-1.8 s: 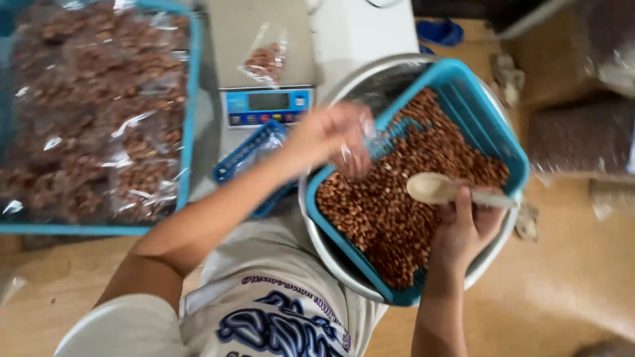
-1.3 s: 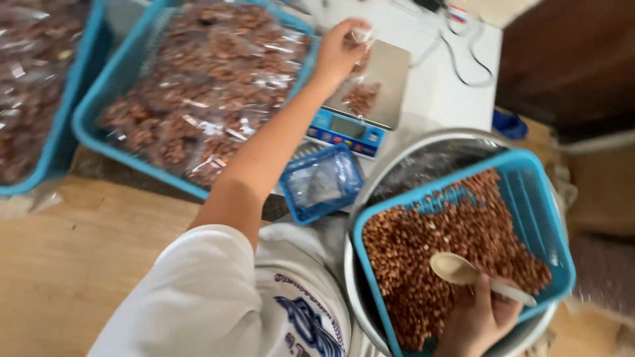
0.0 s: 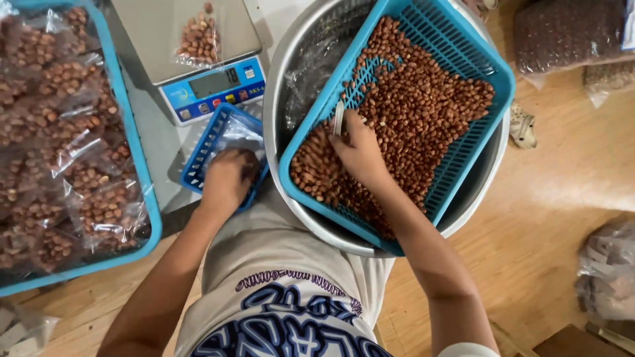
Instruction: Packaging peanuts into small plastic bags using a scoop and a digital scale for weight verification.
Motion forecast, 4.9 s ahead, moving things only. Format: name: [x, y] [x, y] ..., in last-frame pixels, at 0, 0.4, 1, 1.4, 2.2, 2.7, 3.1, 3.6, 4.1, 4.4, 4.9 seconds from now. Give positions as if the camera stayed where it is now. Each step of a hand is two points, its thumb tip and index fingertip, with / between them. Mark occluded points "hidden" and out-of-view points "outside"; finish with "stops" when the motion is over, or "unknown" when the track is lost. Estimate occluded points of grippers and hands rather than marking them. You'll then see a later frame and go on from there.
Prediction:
plastic scoop spoon: [335, 129] [368, 140] [418, 150] [354, 163] [398, 148] [389, 168] [416, 189] [348, 156] [353, 145] [433, 135] [424, 133]
small clear peanut bag: [198, 38] [198, 38] [198, 38] [198, 38] [250, 101] [179, 182] hidden hidden hidden hidden hidden
small clear peanut bag: hidden [270, 152] [364, 167] [218, 41] [189, 58] stops
small clear peanut bag: hidden hidden hidden hidden hidden hidden hidden hidden [207, 116] [336, 151] [366, 176]
left hand: [253, 167]/[256, 159] [280, 138]/[278, 124] [375, 159]/[377, 132] [207, 16]/[216, 18] [216, 83]/[242, 75] [168, 164]/[194, 157] [64, 155]/outside [243, 165]/[251, 147] [203, 115]/[217, 108] [340, 156]/[340, 129] [376, 168]/[380, 145]
right hand: [336, 135]/[336, 122] [375, 130]/[387, 125] [419, 146]/[425, 154] [356, 156]/[362, 147] [408, 140]/[427, 136] [400, 156]/[416, 162] [423, 179]/[441, 173] [349, 155]/[349, 136] [358, 138]/[367, 133] [437, 126]/[456, 127] [431, 126]/[446, 124]

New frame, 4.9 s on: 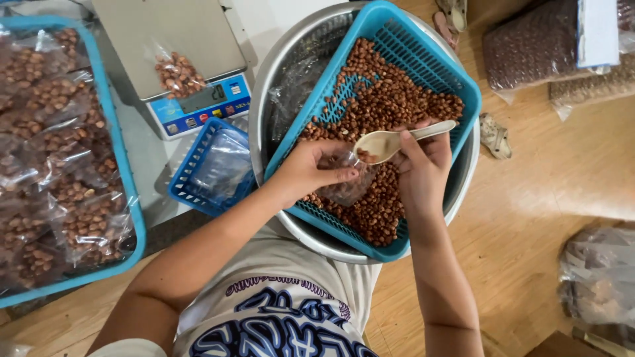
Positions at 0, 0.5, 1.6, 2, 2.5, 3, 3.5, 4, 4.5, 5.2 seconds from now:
plastic scoop spoon: [401, 139] [385, 144] [344, 157] [349, 161] [370, 174] [378, 185] [391, 191] [390, 174] [364, 176] [402, 195]
small clear peanut bag: [178, 73] [178, 73] [320, 218] [309, 219] [177, 61] [179, 68] [179, 68] [179, 68] [179, 68] [182, 76]
small clear peanut bag: [347, 177] [175, 68] [168, 69] [168, 69] [168, 69] outside [306, 64] [338, 204] [332, 220] [130, 80]
left hand: [357, 171]/[361, 150] [154, 49]/[158, 47] [330, 210]/[339, 195] [323, 186]/[326, 195] [165, 36]/[171, 36] outside [276, 45]/[292, 65] [336, 190]/[342, 186] [342, 198]/[346, 209] [168, 54]/[172, 47]
right hand: [406, 132]/[419, 130] [392, 136]/[403, 136] [351, 148]/[364, 147] [352, 153]/[365, 149] [376, 170]/[384, 168] [385, 181]/[396, 177] [398, 186]/[411, 184] [400, 169]/[413, 174] [369, 167]/[384, 170] [409, 194]/[418, 193]

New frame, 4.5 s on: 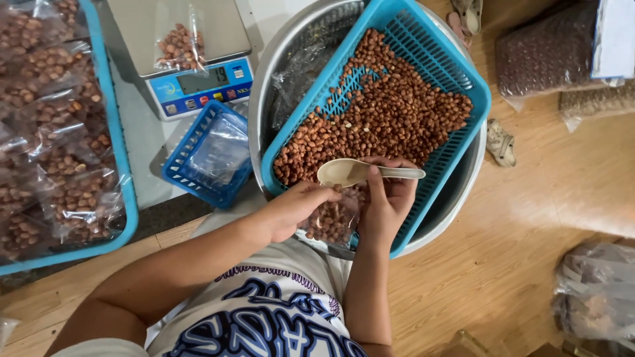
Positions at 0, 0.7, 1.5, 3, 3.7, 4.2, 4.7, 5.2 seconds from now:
plastic scoop spoon: [367, 173] [405, 195] [363, 209] [380, 142] [461, 102] [338, 145] [332, 149] [357, 150]
teal basket of loose peanuts: [377, 124] [377, 124] [377, 124] [377, 124] [376, 135] [381, 139] stops
small clear peanut bag: [182, 45] [185, 57] hidden hidden hidden hidden hidden hidden
small clear peanut bag: [330, 216] [126, 54] hidden hidden hidden hidden hidden hidden
small clear peanut bag: hidden hidden hidden [294, 155] [294, 90] [187, 39] [183, 35] [183, 35]
left hand: [343, 194]/[345, 207] [172, 33]/[176, 27] [27, 215]/outside [293, 143]/[289, 134] [283, 58]/[288, 57] [192, 44]/[183, 39] [239, 170]/[239, 161] [219, 131]/[202, 116]
right hand: [373, 164]/[388, 168] [412, 194]/[422, 195] [368, 204]/[378, 203] [385, 135]/[401, 129] [467, 106]/[470, 102] [337, 137]/[340, 141] [322, 153]/[330, 145] [361, 142]/[370, 139]

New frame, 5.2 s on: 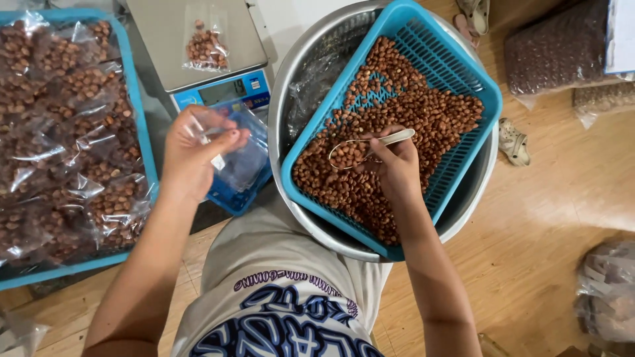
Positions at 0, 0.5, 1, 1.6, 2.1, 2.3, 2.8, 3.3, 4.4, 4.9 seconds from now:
plastic scoop spoon: [369, 147] [399, 149] [415, 144] [423, 133] [421, 129] [412, 148] [414, 165] [400, 174] [361, 147] [425, 139]
small clear peanut bag: [205, 45] [205, 45] [205, 45] [205, 45] [205, 45] [205, 45] [123, 17] hidden hidden hidden
small clear peanut bag: [220, 139] [328, 169] [340, 154] [363, 164] [349, 165] [246, 73] [215, 52] stops
small clear peanut bag: hidden hidden hidden hidden hidden hidden hidden hidden [279, 143] [358, 172]
left hand: [240, 131]/[224, 118] [324, 158]/[317, 135] [347, 147]/[350, 137] [370, 160]/[372, 138] [347, 149]/[351, 137] [233, 46]/[241, 55] [134, 2]/outside [0, 220]/outside [279, 128]/[277, 116] [368, 164]/[366, 139]
right hand: [373, 139]/[382, 136] [406, 143]/[414, 140] [424, 134]/[434, 130] [428, 124]/[439, 123] [429, 124]/[439, 120] [419, 140]/[431, 136] [416, 159]/[428, 157] [405, 166]/[419, 158] [366, 140]/[375, 137] [434, 129]/[441, 130]

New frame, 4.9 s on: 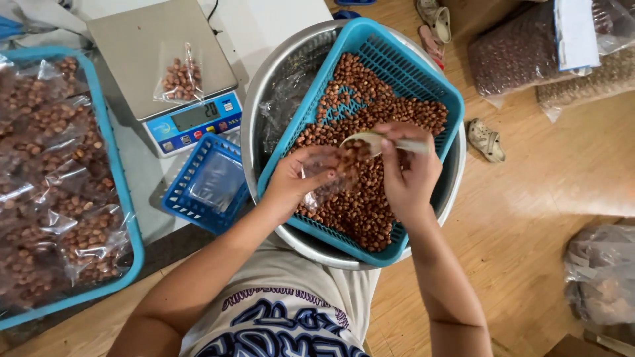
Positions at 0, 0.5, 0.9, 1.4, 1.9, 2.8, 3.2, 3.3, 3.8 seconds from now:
plastic scoop spoon: [382, 145] [357, 178] [319, 147] [402, 125] [388, 140] [356, 147] [351, 146] [353, 148] [345, 155]
small clear peanut bag: [181, 77] [181, 77] [181, 77] [181, 77] [181, 77] [116, 32] [282, 165] [306, 190] [323, 209]
small clear peanut bag: [325, 181] [325, 153] [299, 147] [322, 171] [338, 185] [166, 74] stops
left hand: [335, 173]/[331, 149] [325, 146]/[333, 139] [300, 144]/[302, 129] [318, 164]/[323, 148] [339, 172]/[342, 156] [115, 28]/outside [272, 138]/[280, 135] [300, 167]/[306, 164] [323, 186]/[330, 187]
right hand: [389, 135]/[395, 135] [356, 177]/[355, 167] [312, 156]/[318, 140] [401, 117]/[413, 116] [397, 129]/[406, 128] [360, 139]/[366, 135] [359, 137]/[363, 138] [360, 139]/[365, 141] [351, 149]/[356, 146]

